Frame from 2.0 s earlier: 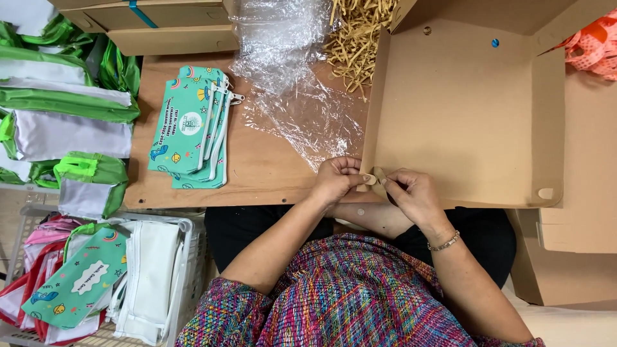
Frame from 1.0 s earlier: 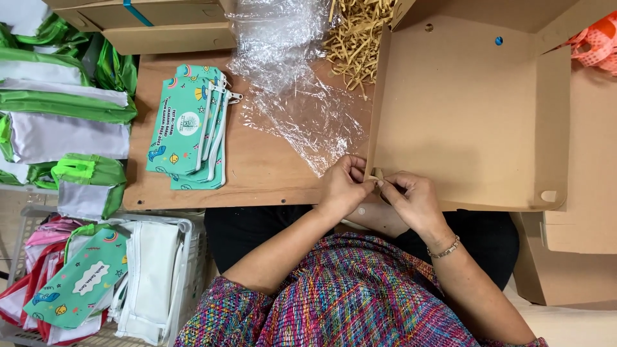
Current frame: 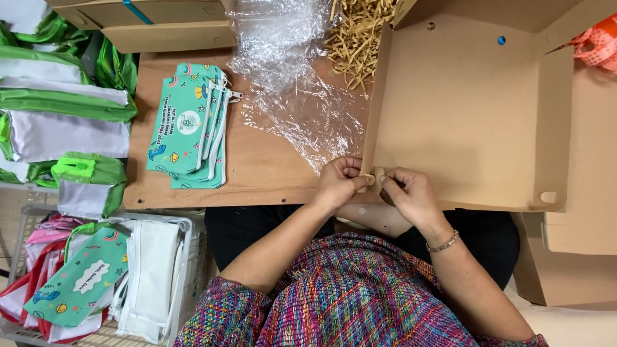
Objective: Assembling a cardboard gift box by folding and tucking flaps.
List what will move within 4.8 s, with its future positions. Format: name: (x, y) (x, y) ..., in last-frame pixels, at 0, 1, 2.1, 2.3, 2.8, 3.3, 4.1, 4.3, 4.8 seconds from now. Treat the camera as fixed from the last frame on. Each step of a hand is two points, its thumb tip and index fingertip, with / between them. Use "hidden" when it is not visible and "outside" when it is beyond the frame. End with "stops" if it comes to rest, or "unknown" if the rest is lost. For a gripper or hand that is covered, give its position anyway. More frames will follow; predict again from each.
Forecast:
left hand: (370, 181)/(366, 167) (373, 182)/(367, 167) (377, 184)/(368, 170) (375, 185)/(368, 171) (373, 187)/(367, 172) (367, 187)/(362, 171) (363, 187)/(360, 172) (364, 187)/(360, 172) (359, 187)/(360, 173)
right hand: (382, 176)/(376, 182) (384, 183)/(379, 191) (380, 181)/(377, 187) (381, 183)/(378, 189) (377, 188)/(376, 191) (377, 189)/(369, 186) (365, 188)/(367, 185) stops

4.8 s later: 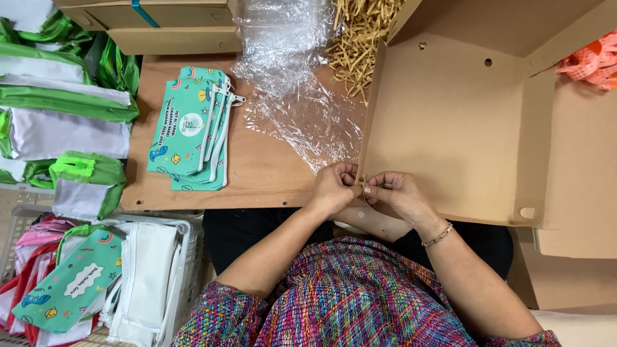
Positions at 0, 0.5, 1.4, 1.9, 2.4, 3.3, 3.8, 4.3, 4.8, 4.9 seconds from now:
brown cardboard gift box: (458, 118) (459, 117) (460, 131) (459, 128) (463, 128) (473, 121) (470, 128) (471, 129) (437, 137) (441, 134)
left hand: (360, 189)/(361, 175) (367, 184)/(357, 181) (350, 187)/(343, 183) (351, 191)/(348, 184) (354, 187)/(350, 182) (373, 108)/(377, 111) (369, 132)/(370, 125) (400, 213)/(351, 162) (343, 164)/(309, 148) (342, 159)/(311, 138)
right hand: (363, 189)/(366, 186) (364, 187)/(364, 187) (352, 188)/(350, 184) (352, 188)/(350, 186) (358, 188)/(354, 180) (526, 197)/(550, 173) (561, 195)/(572, 167) (526, 87)/(538, 74) (368, 202)/(374, 170) (352, 207)/(356, 175)

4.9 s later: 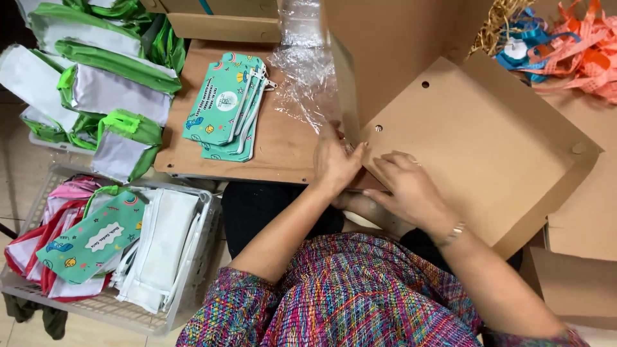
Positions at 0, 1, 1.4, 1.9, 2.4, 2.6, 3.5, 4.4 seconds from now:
brown cardboard gift box: (458, 125) (470, 134) (489, 139) (491, 143) (479, 143) (475, 143) (472, 138) (460, 144)
left hand: (364, 143)/(337, 124) (374, 137)/(352, 118) (391, 141)/(380, 102) (403, 138)/(381, 94) (385, 137)/(371, 96) (384, 136)/(368, 98) (371, 143)/(355, 93) (354, 136)/(347, 115)
right hand: (368, 192)/(374, 163) (393, 151)/(389, 149) (422, 132)/(415, 121) (419, 136)/(413, 129) (409, 136)/(405, 129) (404, 134)/(401, 128) (380, 143)/(377, 138) (354, 180)/(355, 162)

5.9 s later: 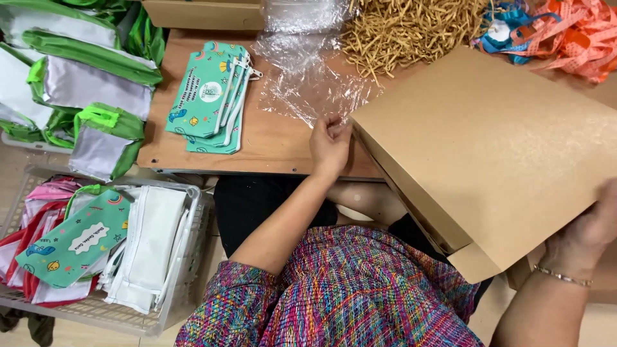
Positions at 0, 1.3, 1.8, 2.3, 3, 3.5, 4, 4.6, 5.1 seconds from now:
brown cardboard gift box: (492, 154) (468, 124) (481, 130) (457, 109) (431, 104) (434, 111) (433, 112) stops
left hand: (349, 128)/(338, 118) (428, 152)/(388, 62) (403, 152)/(363, 70) (373, 123)/(333, 75) (355, 103)/(333, 97) (353, 99)/(329, 106) (354, 104)/(330, 111) (350, 103)/(324, 109) (344, 128)/(310, 85)
right hand: (615, 187)/(592, 152) (526, 185)/(523, 178) unknown

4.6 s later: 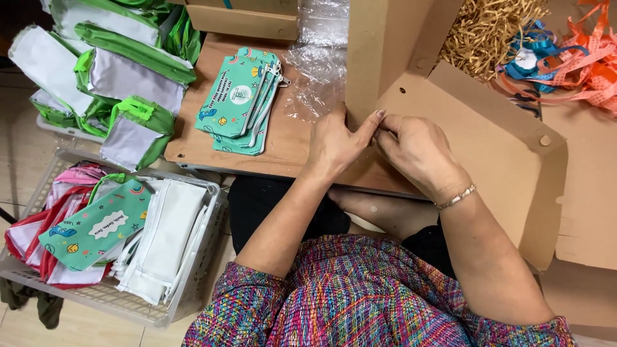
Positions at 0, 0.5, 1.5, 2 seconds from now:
brown cardboard gift box: (463, 130) (458, 131) (471, 134) (476, 131)
left hand: (381, 112)/(353, 117) (372, 136)/(342, 92) (392, 132)/(374, 98) (399, 144)/(384, 109)
right hand: (379, 138)/(376, 134) (396, 161)/(402, 162) (414, 142)/(412, 140) (406, 145)/(406, 144)

